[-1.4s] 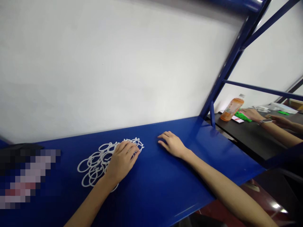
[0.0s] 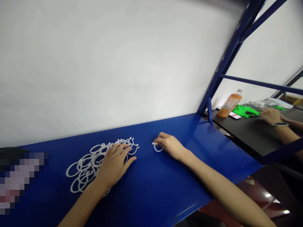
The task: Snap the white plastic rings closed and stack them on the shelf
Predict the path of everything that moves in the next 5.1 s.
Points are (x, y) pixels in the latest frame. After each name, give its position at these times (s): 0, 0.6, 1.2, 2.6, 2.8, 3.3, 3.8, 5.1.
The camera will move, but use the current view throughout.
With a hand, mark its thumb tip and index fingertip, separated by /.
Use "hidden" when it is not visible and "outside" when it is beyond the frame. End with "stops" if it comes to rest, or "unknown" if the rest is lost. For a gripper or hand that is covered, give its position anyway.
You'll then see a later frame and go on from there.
white plastic snap ring: (158, 146) (171, 137) stops
white plastic snap ring: (132, 149) (134, 153) (146, 165) hidden (167, 135) stops
white plastic snap ring: hidden hidden hidden (147, 153) (149, 153) (146, 154) (151, 158) (173, 134)
left hand: (135, 157)/(133, 150) (136, 159)/(136, 163) (139, 159)/(138, 157) (145, 162)/(145, 163) (147, 161)/(149, 161) (144, 155)/(144, 151) (145, 156)/(146, 157) (145, 159)/(149, 159)
right hand: (157, 144)/(153, 144) (152, 147)/(152, 147) (146, 161)/(141, 159) (158, 139)/(155, 138) (150, 149)/(148, 149) (148, 156)/(147, 155) (149, 156)/(145, 152) (149, 150)/(147, 146)

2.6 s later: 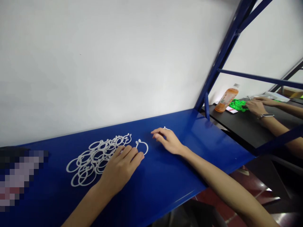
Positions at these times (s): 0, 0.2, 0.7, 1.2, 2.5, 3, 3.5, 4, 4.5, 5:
white plastic snap ring: (142, 148) (144, 148) (142, 149) (146, 152) (169, 129) (169, 129) (169, 129) hidden hidden hidden
white plastic snap ring: hidden hidden hidden hidden (144, 149) (146, 158) (153, 143) (169, 128) hidden hidden
white plastic snap ring: hidden hidden hidden hidden (127, 140) (127, 140) (127, 140) (128, 142) (134, 145) (143, 147)
left hand: (140, 157)/(141, 157) (143, 155)/(145, 155) (140, 151)/(140, 146) (140, 151)/(142, 152) (141, 154)/(145, 154) (141, 151)/(142, 150) (137, 148)/(134, 139) (131, 146)/(130, 141) (135, 148)/(136, 146) (139, 149)/(137, 151)
right hand: (154, 135)/(151, 134) (146, 144)/(145, 145) (144, 151)/(143, 150) (145, 151)/(141, 147) (145, 146)/(143, 142) (144, 153)/(144, 155) (152, 140)/(148, 140) (168, 125)/(167, 124) (150, 143)/(146, 134) (146, 150)/(140, 146)

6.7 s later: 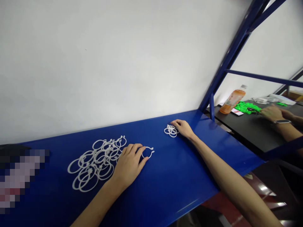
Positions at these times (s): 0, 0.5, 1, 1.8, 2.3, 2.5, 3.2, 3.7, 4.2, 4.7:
white plastic snap ring: (147, 153) (147, 154) (148, 157) (151, 151) (151, 163) (151, 166) (144, 155) (168, 121) (171, 125) (172, 124)
left hand: (146, 156)/(147, 149) (148, 158)/(145, 155) (149, 161)/(149, 151) (148, 153)/(147, 153) (147, 156)/(147, 161) (146, 158)/(147, 165) (142, 150)/(144, 150) (137, 147)/(131, 140) (142, 152)/(143, 146) (142, 153)/(146, 146)
right hand: (173, 122)/(171, 125) (156, 143)/(155, 143) (155, 154)/(151, 152) (152, 147)/(151, 149) (152, 159)/(150, 161) (152, 162)/(151, 164) (153, 153)/(147, 152) (171, 123)/(171, 123) (175, 125)/(174, 126) (177, 120)/(176, 119)

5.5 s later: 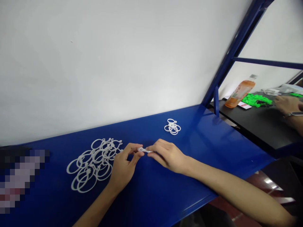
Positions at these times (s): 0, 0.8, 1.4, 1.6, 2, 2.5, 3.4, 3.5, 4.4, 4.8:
white plastic snap ring: (146, 151) (147, 156) (177, 119) (176, 123) (177, 122) hidden hidden hidden hidden hidden
white plastic snap ring: hidden hidden hidden hidden hidden (143, 149) (147, 153) (146, 149) (169, 128) (168, 128)
white plastic snap ring: hidden hidden hidden hidden hidden (153, 160) (153, 160) (153, 160) (143, 152) (142, 152)
left hand: (143, 150)/(142, 148) (145, 157)/(146, 157) (125, 142)/(120, 135) (123, 143)/(120, 136) (123, 142)/(124, 139) (139, 150)/(138, 149) (142, 149)/(137, 148) (145, 151)/(137, 152) (146, 157)/(146, 150) (145, 156)/(144, 149)
right hand: (150, 156)/(146, 152) (150, 155)/(148, 156) (181, 120)/(180, 120) (182, 124)/(180, 124) (185, 120)/(180, 121) (149, 155)/(147, 147) (149, 151)/(149, 152) (149, 147)/(150, 148) (170, 124)/(168, 124) (170, 125)/(168, 126)

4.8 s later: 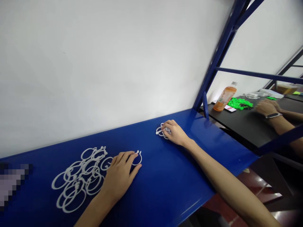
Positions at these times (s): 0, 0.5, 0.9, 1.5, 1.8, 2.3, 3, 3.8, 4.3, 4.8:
white plastic snap ring: (136, 159) (138, 159) (142, 169) (147, 155) (175, 121) (173, 126) (173, 126) hidden hidden hidden
white plastic snap ring: hidden hidden hidden hidden (107, 163) (107, 163) (107, 163) (128, 159) (140, 156) (144, 165)
left hand: (139, 163)/(138, 156) (143, 163)/(138, 153) (139, 159)/(138, 160) (140, 160)/(138, 157) (148, 150)/(148, 143) (156, 136)/(155, 128) (150, 134)/(152, 130) (115, 160)/(116, 157) (138, 150)/(133, 156) (139, 157)/(140, 161)
right hand: (164, 130)/(162, 131) (143, 155)/(143, 155) (142, 163)/(141, 166) (148, 150)/(146, 150) (176, 125)/(176, 126) (178, 132)/(174, 130) (178, 131)/(175, 129) (154, 141)/(152, 139) (142, 157)/(142, 154) (144, 159)/(142, 162)

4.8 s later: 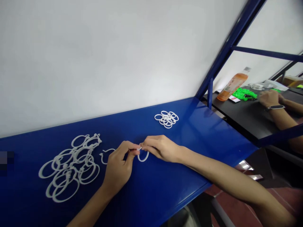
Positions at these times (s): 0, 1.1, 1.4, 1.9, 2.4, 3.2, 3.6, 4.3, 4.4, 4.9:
white plastic snap ring: (143, 154) (176, 123) stops
white plastic snap ring: (108, 156) (108, 156) (110, 156) (133, 153) (144, 151) (146, 154) (174, 114) hidden hidden hidden
white plastic snap ring: hidden hidden hidden hidden hidden hidden hidden (115, 135) (128, 142) (139, 149)
left hand: (137, 147)/(139, 151) (108, 154)/(116, 145) (114, 149)/(116, 150) (134, 146)/(134, 146) (135, 154)/(137, 143) (136, 150)/(135, 152) (102, 144)/(100, 142) (119, 141)/(118, 137) (129, 146)/(127, 145) (133, 149)/(132, 151)
right hand: (144, 150)/(141, 152) (177, 119)/(175, 119) (176, 120)/(176, 119) (145, 145)/(146, 137) (142, 146)/(139, 144) (144, 151)/(138, 150) (174, 113)/(172, 112) (159, 123)/(156, 118) (146, 143)/(140, 131) (138, 159)/(133, 147)

